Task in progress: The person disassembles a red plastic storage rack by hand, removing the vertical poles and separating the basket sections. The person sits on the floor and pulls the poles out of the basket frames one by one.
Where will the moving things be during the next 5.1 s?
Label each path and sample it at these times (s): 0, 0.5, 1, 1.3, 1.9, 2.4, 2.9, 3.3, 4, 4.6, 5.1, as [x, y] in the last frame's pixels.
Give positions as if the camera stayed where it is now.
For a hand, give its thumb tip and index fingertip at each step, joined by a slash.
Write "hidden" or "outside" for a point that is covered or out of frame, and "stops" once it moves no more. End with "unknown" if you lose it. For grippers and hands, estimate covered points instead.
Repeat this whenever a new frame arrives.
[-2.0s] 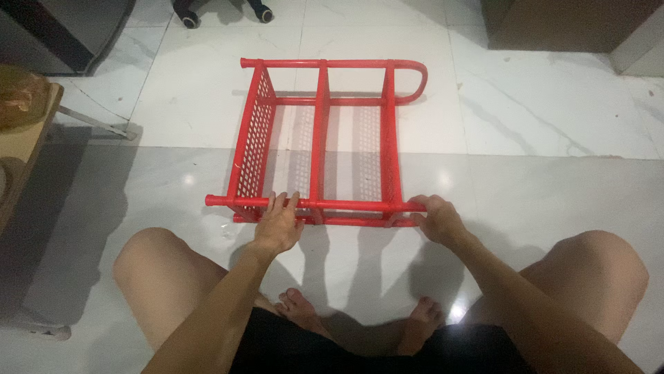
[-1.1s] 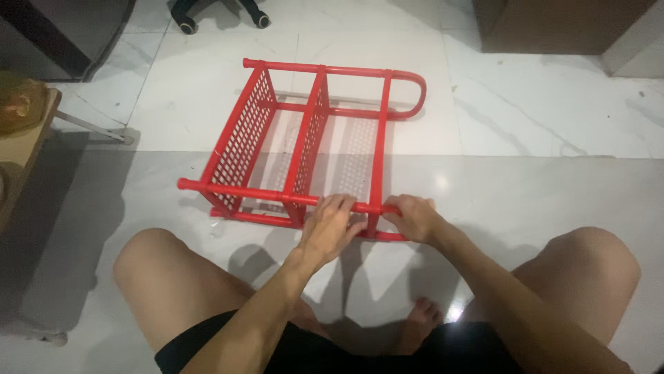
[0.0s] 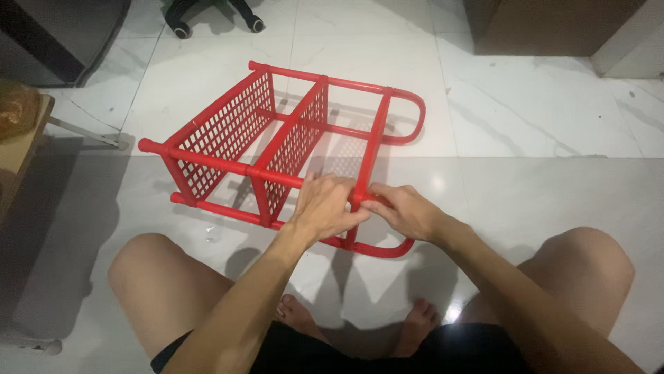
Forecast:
red plastic three-tier rack: [290, 149] [291, 146] [290, 146] [290, 146] [292, 146] [293, 146] [296, 145] [293, 147] [290, 133] [288, 121] [288, 121]
red U-shaped handle: [406, 231] [406, 227] [406, 227] [406, 228] [405, 228] [408, 231] [415, 223] [413, 227] [436, 183] [449, 155] [449, 153]
left hand: [368, 210]/[357, 190] [366, 200]/[353, 187] [366, 201]/[354, 189] [366, 201]/[354, 186] [362, 206]/[355, 186] [363, 209]/[353, 191] [367, 217]/[354, 197] [358, 245]/[350, 236] [365, 220]/[359, 215] [368, 190]/[362, 192] [366, 188]/[362, 196]
right hand: [367, 205]/[369, 197] [364, 195]/[367, 188] [365, 196]/[367, 190] [365, 195]/[370, 186] [360, 193]/[365, 189] [367, 204]/[371, 200] [375, 195]/[377, 193] [370, 196]/[372, 190] [369, 241]/[367, 224] [373, 208]/[378, 190] [370, 203]/[378, 196]

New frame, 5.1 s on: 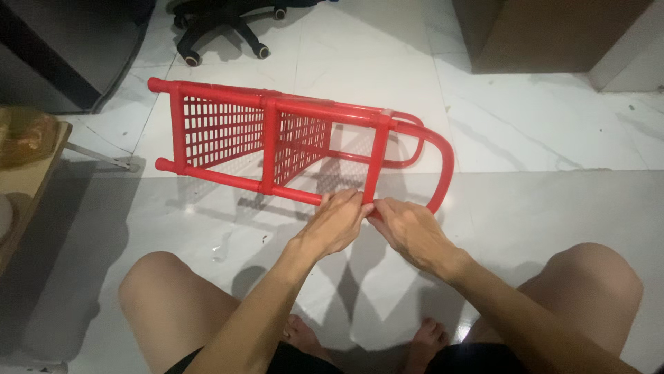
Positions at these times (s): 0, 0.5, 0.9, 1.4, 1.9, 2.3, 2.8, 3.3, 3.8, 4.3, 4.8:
red plastic three-tier rack: [290, 143] [293, 140] [281, 128] [281, 139] [288, 151] [292, 153] [293, 162] [290, 164] [294, 169] [291, 173] [287, 178]
red U-shaped handle: [446, 171] [449, 167] [453, 180] [416, 226] [397, 249] [378, 271] stops
red U-shaped handle: [420, 145] [422, 147] [416, 138] [417, 143] [418, 141] [418, 140] [416, 132] [410, 126] [411, 127] [403, 124] [401, 126]
left hand: [366, 207]/[363, 214] [370, 200]/[368, 207] [361, 187]/[350, 196] [360, 200]/[354, 202] [367, 217]/[359, 219] [372, 218]/[364, 215] [363, 187]/[358, 175] [381, 167]/[380, 147] [386, 178]/[382, 159] [391, 181]/[383, 162] [390, 187]/[377, 163]
right hand: [371, 221]/[378, 215] [375, 216]/[383, 208] [394, 196]/[399, 185] [425, 184]/[416, 187] [406, 203]/[403, 198] [371, 187]/[387, 168] [381, 199]/[392, 175] [381, 207]/[392, 186] [382, 187]/[395, 177] [387, 188]/[400, 181] [387, 191]/[400, 183]

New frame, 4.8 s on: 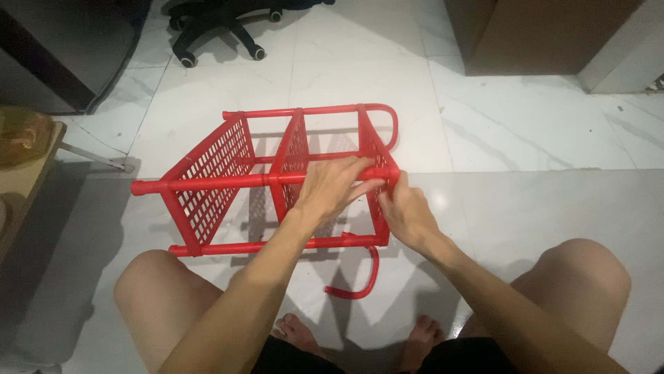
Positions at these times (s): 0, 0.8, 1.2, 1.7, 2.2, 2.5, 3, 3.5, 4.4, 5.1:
red plastic three-tier rack: [282, 177] [281, 168] [281, 154] [284, 148] [281, 146] [280, 148] [279, 151] [286, 175] [289, 176] [286, 181]
red U-shaped handle: [394, 125] [392, 120] [397, 135] hidden hidden hidden hidden hidden [409, 134] [412, 152]
left hand: [383, 185]/[371, 162] [374, 232]/[368, 212] [371, 210]/[365, 197] [379, 203]/[371, 186] [383, 201]/[370, 181] [386, 201]/[368, 186] [350, 205]/[344, 187] [357, 230]/[344, 210] [337, 206]/[328, 214] [297, 228]/[279, 239]
right hand: [381, 189]/[394, 181] [382, 157]/[393, 150] [383, 181]/[400, 160] [384, 173]/[394, 178] [387, 169]/[389, 173] [386, 167]/[388, 168] [399, 174]/[402, 158] [406, 196]/[407, 183] [386, 193]/[380, 194] [366, 227]/[358, 216]

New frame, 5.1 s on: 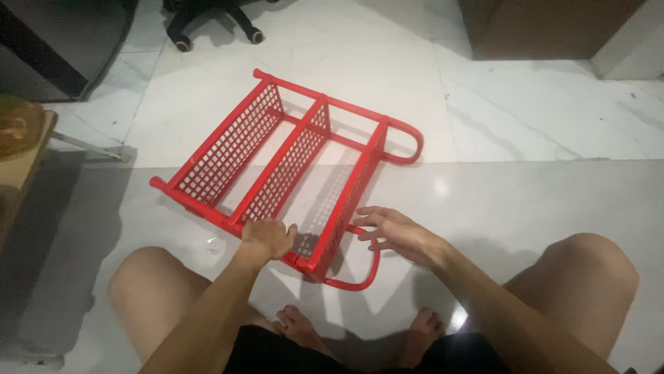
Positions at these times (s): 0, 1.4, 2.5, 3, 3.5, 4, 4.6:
red U-shaped handle: [418, 144] [415, 207] [415, 226] [413, 231] stops
left hand: [297, 224]/[278, 235] [269, 237]/[279, 212] [377, 175]/[369, 153] [380, 181]/[369, 154] [382, 180]/[378, 157] [384, 180]/[378, 155] [377, 179]/[376, 154]
right hand: [370, 226]/[360, 212] [407, 186]/[421, 180] [390, 167]/[383, 181] [387, 165]/[384, 184] [388, 163]/[391, 176] [389, 164]/[393, 173] [391, 163]/[384, 179]

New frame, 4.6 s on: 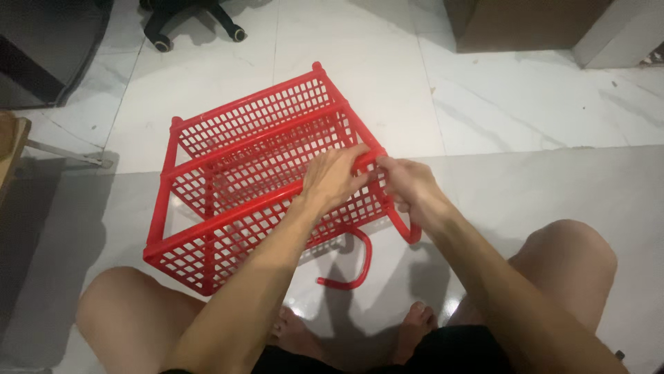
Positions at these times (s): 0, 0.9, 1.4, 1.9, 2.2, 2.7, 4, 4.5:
red plastic three-tier rack: [268, 177] [270, 170] [275, 160] [273, 161] [274, 156] [267, 152] [259, 139] [264, 147]
red U-shaped handle: [411, 232] [403, 224] [411, 209] [408, 211] [405, 207] [398, 200] [401, 219] [385, 228]
left hand: [369, 175]/[367, 149] [368, 178]/[361, 151] [369, 168]/[361, 143] [371, 169]/[360, 143] [365, 163]/[354, 137] [362, 168]/[351, 147] [347, 144]/[334, 124] [355, 139]/[343, 134]
right hand: [383, 157]/[376, 175] [404, 186]/[387, 191] [395, 196]/[399, 207] [398, 193]/[393, 202] [398, 188]/[394, 198] [395, 179]/[394, 192] [421, 190]/[417, 203] [411, 211]/[407, 210]

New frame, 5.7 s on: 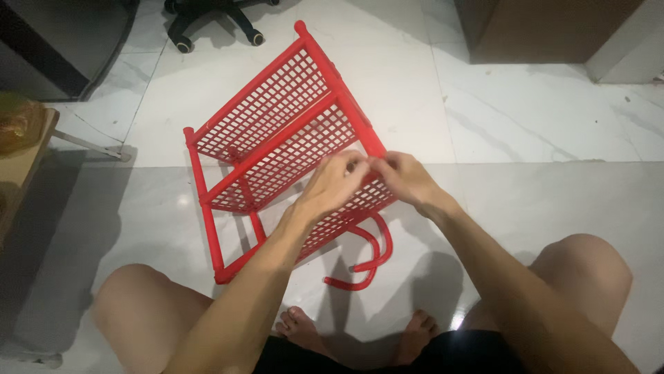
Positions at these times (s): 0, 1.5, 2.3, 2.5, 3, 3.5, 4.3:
left hand: [366, 162]/[369, 159] [353, 120]/[354, 135] [357, 129]/[344, 137] [352, 131]/[350, 137] [353, 129]/[350, 136] [357, 123]/[343, 136] [348, 124]/[339, 134]
right hand: [373, 159]/[373, 167] [355, 171]/[362, 190] [346, 176]/[352, 195] [344, 173]/[357, 192] [344, 173]/[353, 191] [343, 176]/[351, 197] [338, 188]/[349, 189]

